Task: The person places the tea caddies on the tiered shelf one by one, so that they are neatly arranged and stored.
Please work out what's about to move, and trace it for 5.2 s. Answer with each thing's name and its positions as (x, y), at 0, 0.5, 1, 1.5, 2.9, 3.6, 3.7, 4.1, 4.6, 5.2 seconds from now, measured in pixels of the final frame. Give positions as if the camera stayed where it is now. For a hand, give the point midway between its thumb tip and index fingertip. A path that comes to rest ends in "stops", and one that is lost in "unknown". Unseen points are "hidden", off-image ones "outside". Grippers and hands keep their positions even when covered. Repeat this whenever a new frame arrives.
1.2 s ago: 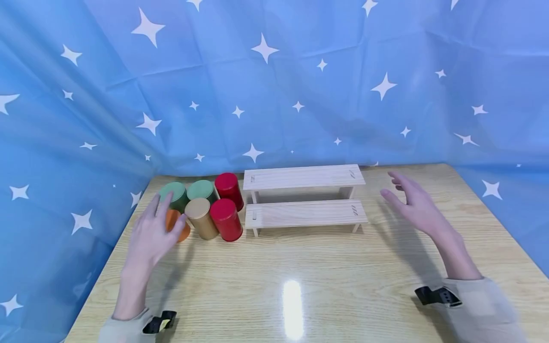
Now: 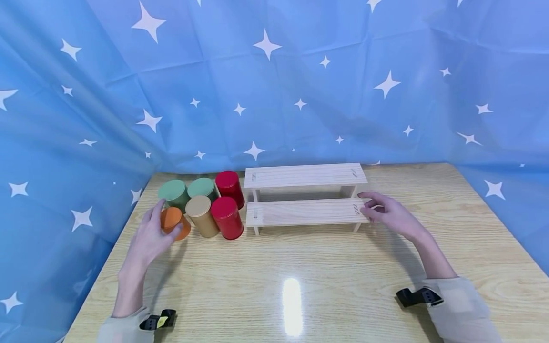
orange tea caddy: (176, 223) (176, 223) (176, 223) (170, 215) (190, 192) (234, 190) (242, 192) (268, 198) (295, 201) (321, 202)
left hand: (178, 212) (179, 215) (181, 215) (176, 209) (198, 187) (244, 187) (253, 188) (281, 195) (308, 198) (334, 200)

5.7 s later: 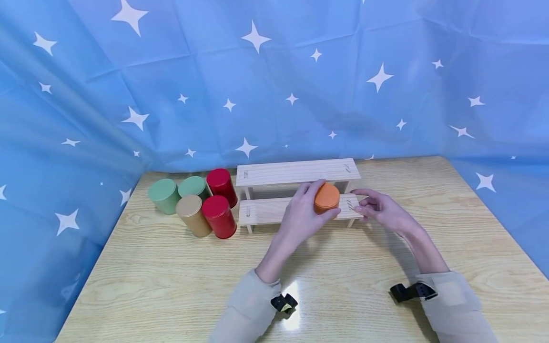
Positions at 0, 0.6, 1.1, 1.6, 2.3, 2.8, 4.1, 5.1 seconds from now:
orange tea caddy: (326, 198) (335, 196) stops
left hand: (340, 195) (348, 193) (352, 190) (350, 187) (337, 188) (323, 187) (246, 184) (198, 200)

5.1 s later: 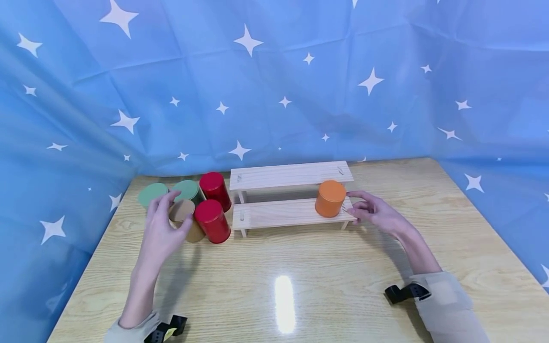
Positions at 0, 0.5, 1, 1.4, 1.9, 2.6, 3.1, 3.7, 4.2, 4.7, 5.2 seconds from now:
gold tea caddy: (186, 220) (188, 220) (183, 220) (171, 211) (165, 203) (212, 208) (241, 199) (269, 194) (287, 197) (299, 196) (302, 195)
left hand: (191, 204) (192, 211) (190, 210) (178, 202) (172, 194) (221, 200) (252, 191) (280, 184) (298, 188) (310, 187) (315, 184)

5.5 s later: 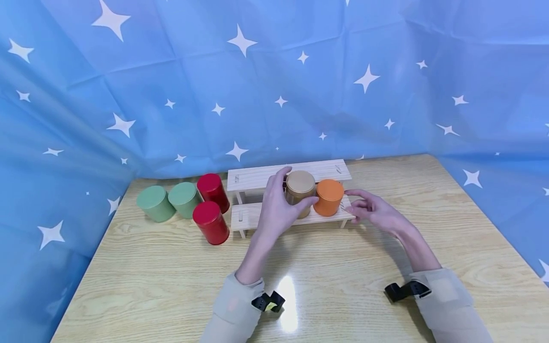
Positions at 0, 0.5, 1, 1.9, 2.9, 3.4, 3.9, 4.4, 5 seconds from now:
red tea caddy: (210, 222) (210, 222) (210, 222) (210, 222) (210, 222) (213, 222) (212, 221) (209, 212) (215, 207)
left hand: (311, 183) (301, 180) (280, 182) (245, 190) (229, 203) (221, 210) (219, 212) (217, 205) (225, 198)

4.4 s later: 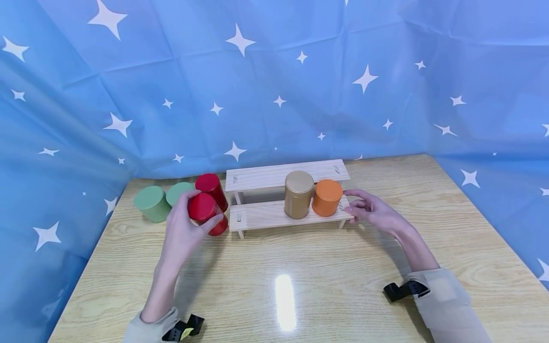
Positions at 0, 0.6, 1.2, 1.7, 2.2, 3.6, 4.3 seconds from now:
red tea caddy: (208, 213) (213, 208) (237, 208) (248, 204) (259, 200) stops
left hand: (216, 205) (224, 198) (248, 197) (260, 193) (271, 188) (231, 182) (168, 185)

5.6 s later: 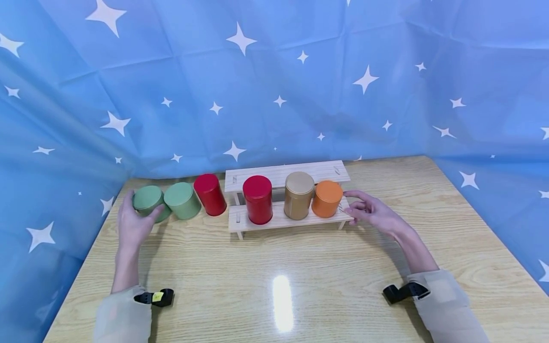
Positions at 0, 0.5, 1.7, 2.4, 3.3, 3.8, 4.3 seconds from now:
green tea caddy: (151, 203) (148, 205) (147, 179) (187, 166) (246, 150) (280, 146) (303, 145)
left hand: (151, 198) (151, 197) (151, 172) (192, 159) (253, 143) (289, 139) (312, 137)

